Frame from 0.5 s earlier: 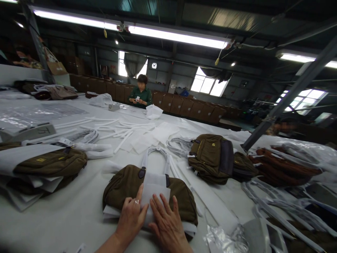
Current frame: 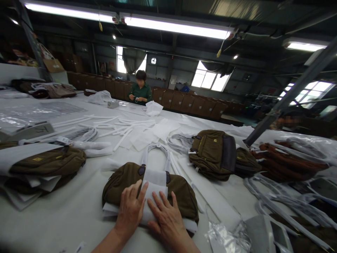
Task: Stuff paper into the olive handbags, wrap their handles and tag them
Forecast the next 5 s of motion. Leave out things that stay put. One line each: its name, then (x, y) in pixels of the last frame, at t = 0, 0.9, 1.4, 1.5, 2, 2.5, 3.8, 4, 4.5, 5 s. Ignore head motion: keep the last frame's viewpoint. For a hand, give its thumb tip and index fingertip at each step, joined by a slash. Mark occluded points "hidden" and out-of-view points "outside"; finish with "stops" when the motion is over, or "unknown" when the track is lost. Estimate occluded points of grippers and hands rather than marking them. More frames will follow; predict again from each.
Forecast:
white wrapping strip: (155, 193) (152, 200) (152, 199) (152, 198) (151, 200) (152, 199) (154, 191) (155, 196) (152, 197) (151, 198)
left hand: (142, 199)/(148, 184) (155, 233)/(155, 206) (154, 233)/(153, 207) (154, 234)/(153, 208) (153, 234)/(153, 208) (153, 230)/(155, 206) (156, 225)/(158, 202) (156, 224)/(161, 199) (155, 223)/(157, 203) (155, 225)/(157, 203)
right hand: (150, 223)/(147, 200) outside outside outside outside outside unknown

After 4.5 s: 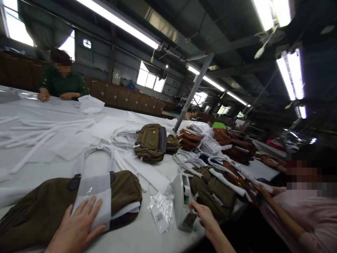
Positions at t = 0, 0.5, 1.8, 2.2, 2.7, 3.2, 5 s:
olive handbag: (76, 207) (76, 207) (76, 207) (76, 207) (86, 194) (81, 187) (64, 244)
white wrapping strip: (95, 199) (94, 200) (98, 192) (99, 191) (97, 194) (77, 184) (102, 201)
left hand: (100, 221)/(102, 201) (100, 223)/(101, 201) (102, 221)/(107, 193) (101, 217)/(108, 194) unknown
right hand: (190, 200)/(190, 207) (196, 219)/(195, 223) (107, 184)/(105, 185) (101, 181)/(102, 170) (104, 181)/(110, 167) (90, 178)/(104, 169) unknown

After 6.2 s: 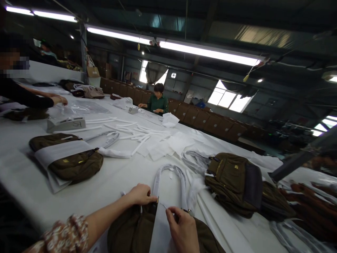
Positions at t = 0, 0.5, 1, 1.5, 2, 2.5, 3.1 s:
olive handbag: (158, 233) (156, 219) (154, 215) (153, 214) (155, 217) stops
white barcode tag: (172, 215) (160, 207) (159, 209) (156, 213) (154, 210) (154, 208) (154, 211)
left hand: (157, 197)/(151, 197) (163, 187)/(158, 189) (159, 190)/(154, 189) (152, 197)/(157, 192) (150, 187)/(156, 181) (153, 193)/(153, 194) (152, 185)/(147, 189)
right hand: (169, 208)/(165, 213) (161, 198)/(158, 203) (163, 202)/(161, 208) (158, 196)/(154, 201) (154, 189)/(151, 192) (155, 188)/(153, 195) (161, 206)/(152, 198)

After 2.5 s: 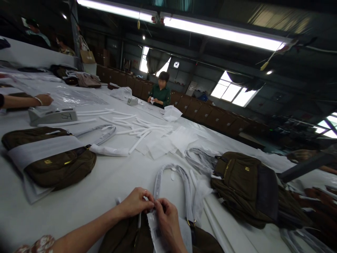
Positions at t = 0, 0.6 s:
left hand: (153, 205)/(154, 205) (152, 195)/(146, 200)
right hand: (156, 199)/(154, 207) (163, 223)/(152, 212)

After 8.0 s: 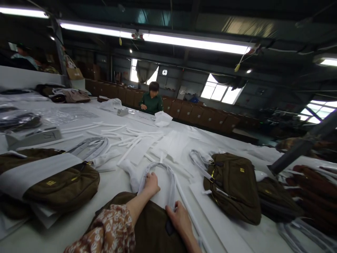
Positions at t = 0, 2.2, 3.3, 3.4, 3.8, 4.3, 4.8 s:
olive handbag with dark base: (147, 228) (151, 250) (155, 233) (156, 234) (153, 243) (155, 232) (155, 235)
left hand: (162, 182)/(159, 176) outside (135, 246)/(138, 234) (135, 246)/(138, 228) (135, 218)/(129, 213) (142, 209)/(136, 210) (140, 212)/(135, 205)
right hand: (169, 205)/(173, 207) outside outside outside (189, 240)/(192, 230) outside/(173, 252) (162, 248)/(169, 218)

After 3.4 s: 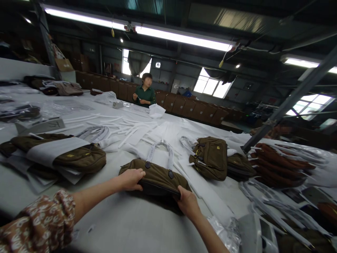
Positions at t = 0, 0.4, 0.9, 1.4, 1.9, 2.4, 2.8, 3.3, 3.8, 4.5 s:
left hand: (141, 187)/(143, 179) (140, 171)/(136, 170) (144, 169)/(140, 170) (143, 168)/(140, 166) (129, 189)/(127, 188) (131, 187)/(129, 190) (134, 175)/(127, 170) (125, 178)/(119, 183) (139, 184)/(140, 173) (127, 165)/(125, 166)
right hand: (178, 194)/(178, 193) (176, 179)/(178, 175) (174, 200)/(167, 192) (159, 185)/(163, 169) (153, 179)/(156, 170) (156, 175)/(155, 171) (155, 173)/(156, 170) (172, 183)/(175, 185) (176, 199)/(176, 200) (151, 186)/(153, 178)

